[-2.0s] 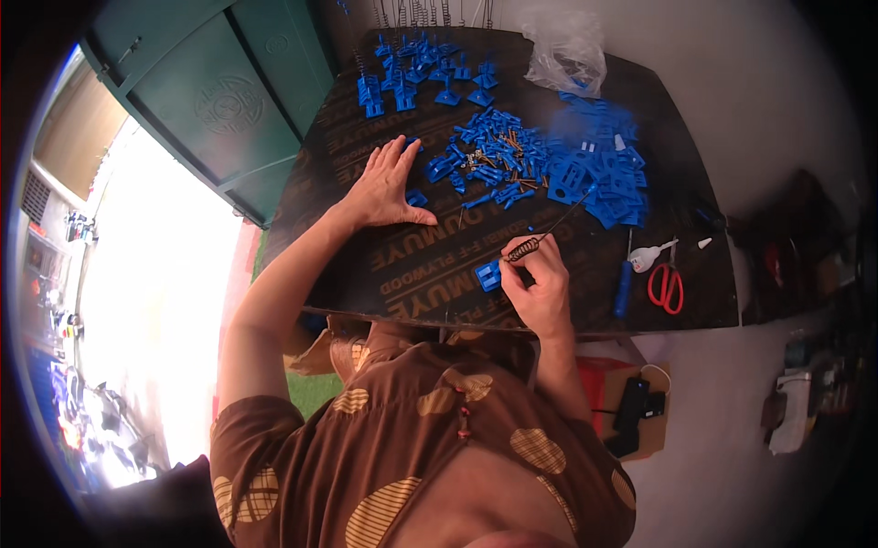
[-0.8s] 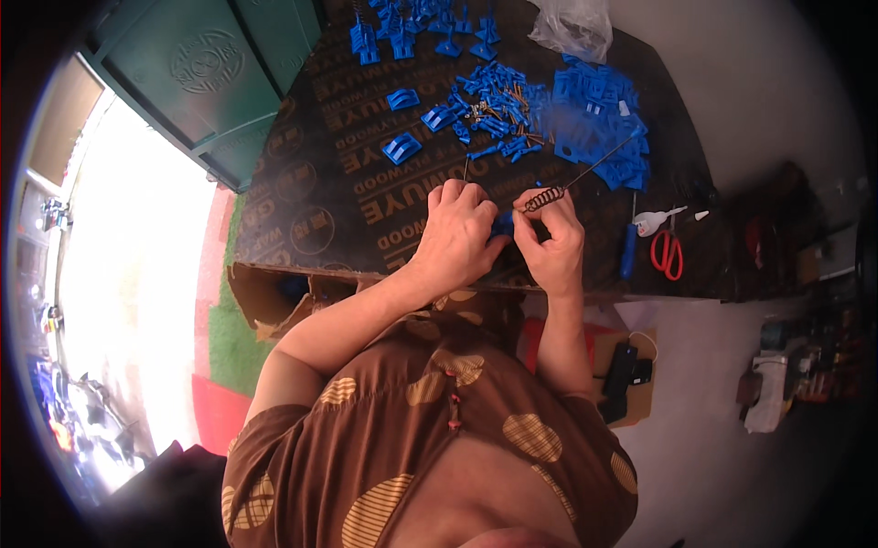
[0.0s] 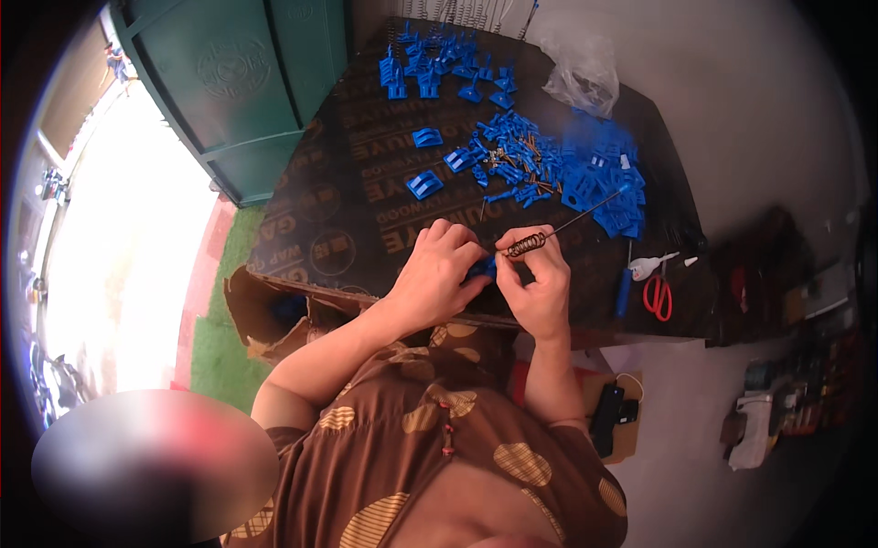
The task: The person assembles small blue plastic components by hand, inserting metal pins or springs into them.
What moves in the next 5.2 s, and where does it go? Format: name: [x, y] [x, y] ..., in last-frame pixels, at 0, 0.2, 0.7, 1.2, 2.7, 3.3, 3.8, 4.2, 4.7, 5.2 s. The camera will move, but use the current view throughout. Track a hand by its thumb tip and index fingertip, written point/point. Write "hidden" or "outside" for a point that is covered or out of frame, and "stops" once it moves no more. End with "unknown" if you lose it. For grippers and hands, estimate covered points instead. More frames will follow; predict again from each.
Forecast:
blue plastic base with spring rod: [486, 267] [470, 266] [469, 253] [472, 254] [477, 257] [478, 260] [473, 254] [471, 252] [482, 271] [475, 276]
left hand: [481, 278]/[479, 258] [470, 283]/[468, 258] [475, 269]/[475, 241] [474, 267]/[478, 239] [477, 268]/[480, 246] [481, 267]/[482, 254] [486, 276]/[473, 246] [483, 271]/[469, 240] [472, 260]/[484, 260] [460, 248]/[487, 264]
right hand: [506, 255]/[508, 250] [489, 257]/[496, 255] [489, 243]/[491, 235] [491, 236]/[495, 233] [502, 233]/[502, 233] [507, 228]/[509, 231] [513, 228]/[506, 227] [512, 231]/[505, 227] [509, 230]/[504, 232] [512, 232]/[503, 236]

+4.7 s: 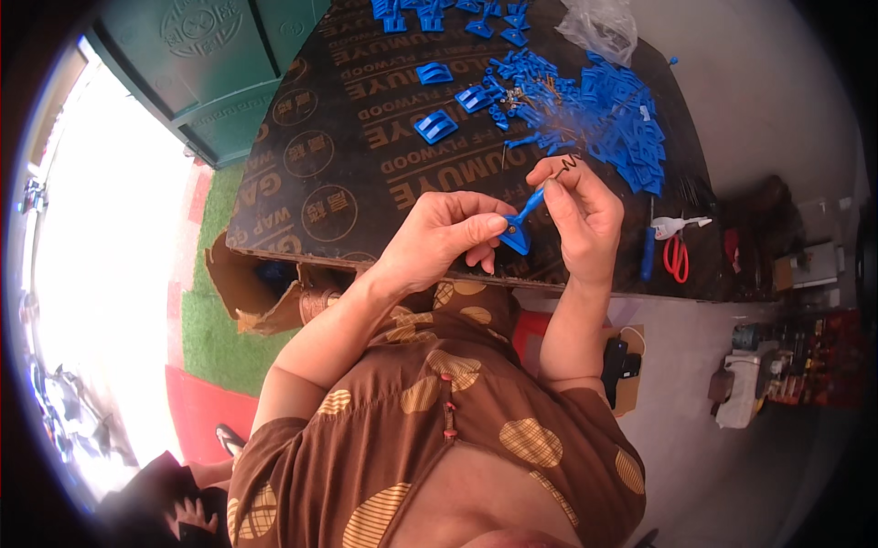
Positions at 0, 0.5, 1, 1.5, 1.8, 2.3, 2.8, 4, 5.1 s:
blue plastic base with spring rod: [513, 232] [508, 237] [498, 231] [486, 231] [487, 231] [495, 229] [498, 219] [492, 201] [501, 256]
left hand: [506, 219]/[511, 216] [494, 206]/[517, 222] [475, 187]/[511, 230] [469, 180]/[508, 235] [470, 179]/[509, 221] [474, 184]/[501, 213] [496, 228]/[504, 197] [481, 200]/[496, 189] [461, 195]/[525, 295]
right hand: [546, 185]/[540, 186] [554, 188]/[540, 192] [544, 188]/[531, 185] [537, 188]/[523, 187] [536, 188]/[525, 186] [543, 190]/[530, 185] [543, 185]/[534, 182] [545, 175]/[533, 171] [576, 207]/[558, 199]

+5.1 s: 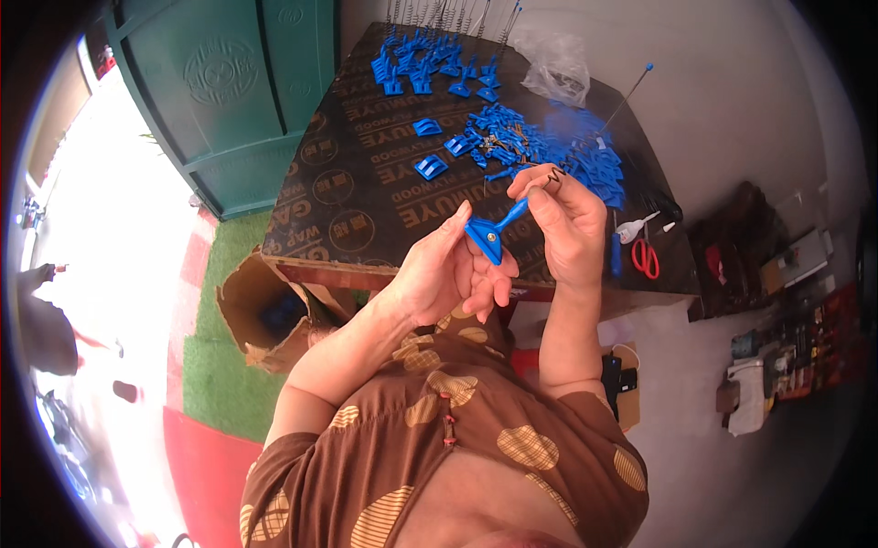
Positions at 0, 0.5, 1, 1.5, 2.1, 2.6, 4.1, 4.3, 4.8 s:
blue plastic base with spring rod: [486, 237] [495, 251] [500, 252] [504, 256] [502, 256] [499, 255] [496, 253] [492, 248] [472, 224]
left hand: [454, 199]/[508, 269] [463, 214]/[523, 270] [484, 249]/[501, 233] [475, 246]/[511, 241] [478, 249]/[511, 238] [468, 244]/[512, 238] [458, 232]/[513, 242] [453, 223]/[513, 239] [436, 199]/[503, 219]
right hand: [531, 192]/[520, 191] [540, 208]/[533, 209] [544, 202]/[533, 202] [547, 209]/[537, 208] [545, 215]/[537, 221] [541, 216]/[536, 224] [531, 210]/[529, 220] [536, 207]/[527, 212] [536, 209]/[537, 222]

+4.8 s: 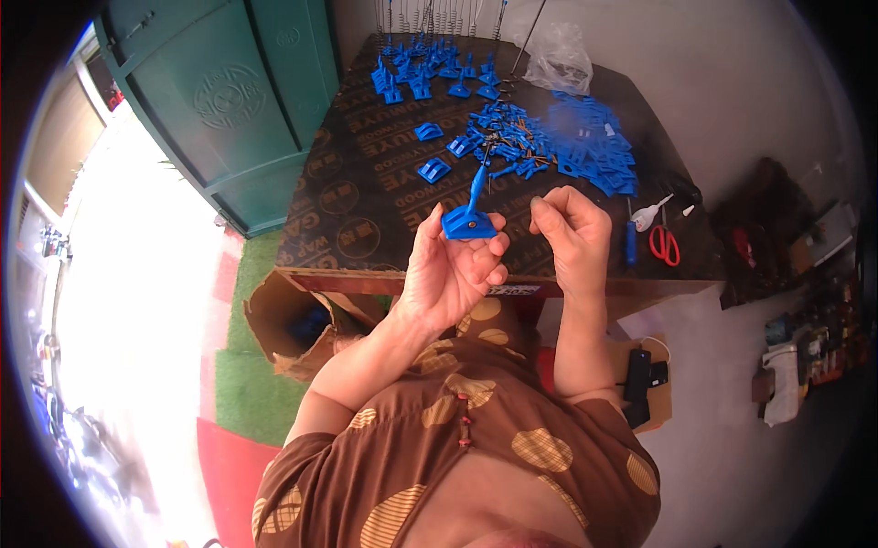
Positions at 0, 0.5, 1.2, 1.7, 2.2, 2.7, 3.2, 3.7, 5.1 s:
blue plastic base with spring rod: [469, 223] [493, 221] [511, 219] [496, 217] [483, 227] [483, 232] stops
left hand: [431, 201]/[500, 215] [455, 209]/[504, 201] [494, 236]/[505, 196] [476, 213]/[497, 200] [484, 232]/[478, 206] [484, 240]/[485, 224] [481, 240]/[483, 229] [480, 239]/[482, 229] [479, 257]/[471, 229]
right hand: [532, 201]/[536, 216] [560, 189]/[548, 173] [549, 190]/[546, 182] [523, 194]/[522, 190] [504, 210]/[507, 210] [494, 220]/[501, 221] stops

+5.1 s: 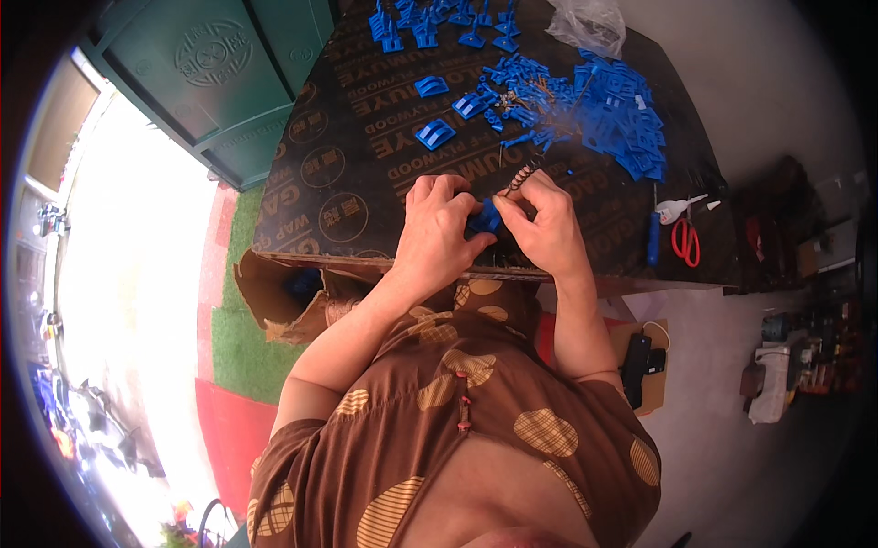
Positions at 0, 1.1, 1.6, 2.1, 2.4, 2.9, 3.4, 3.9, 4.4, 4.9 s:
left hand: [484, 239]/[476, 207] [528, 174]/[524, 156] [525, 176]/[525, 159] [470, 174]/[467, 156] [448, 209]/[450, 198] [443, 221]/[448, 211] [444, 222]/[450, 212] [489, 264]/[460, 207] [485, 253]/[464, 216] [479, 235]/[460, 206]
right hand: [501, 199]/[514, 205] [501, 200]/[504, 187] [502, 201]/[505, 192] [501, 201]/[516, 203] [500, 202]/[511, 202] [514, 207]/[519, 195] [511, 188]/[514, 182] [533, 168]/[523, 165] [546, 173]/[533, 165] [523, 176]/[518, 164]

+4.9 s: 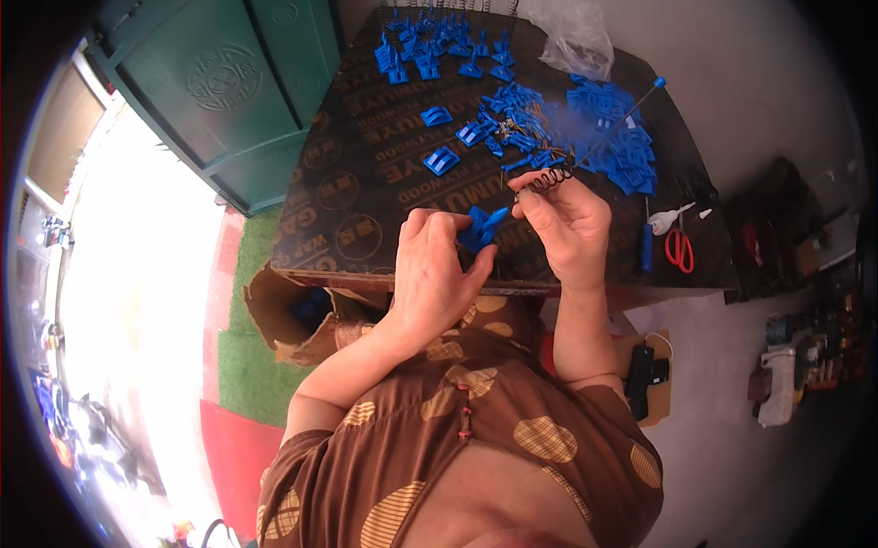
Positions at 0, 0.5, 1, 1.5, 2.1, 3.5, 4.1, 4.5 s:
blue plastic base with spring rod: [479, 230] [439, 192] [370, 122] [362, 96] [362, 101] [367, 80] stops
left hand: [484, 251]/[466, 224] [445, 211]/[428, 192] [373, 129]/[357, 126] [364, 106]/[350, 100] [361, 112]/[351, 107] [367, 92]/[354, 88] [367, 100]/[350, 93] [431, 188]/[427, 163]
right hand: [521, 193]/[516, 183] [454, 162]/[455, 150] [477, 152]/[477, 136] [483, 174]/[481, 163] [488, 179]/[486, 168] [487, 191]/[485, 177] [486, 193]/[486, 179] [493, 169]/[508, 180]

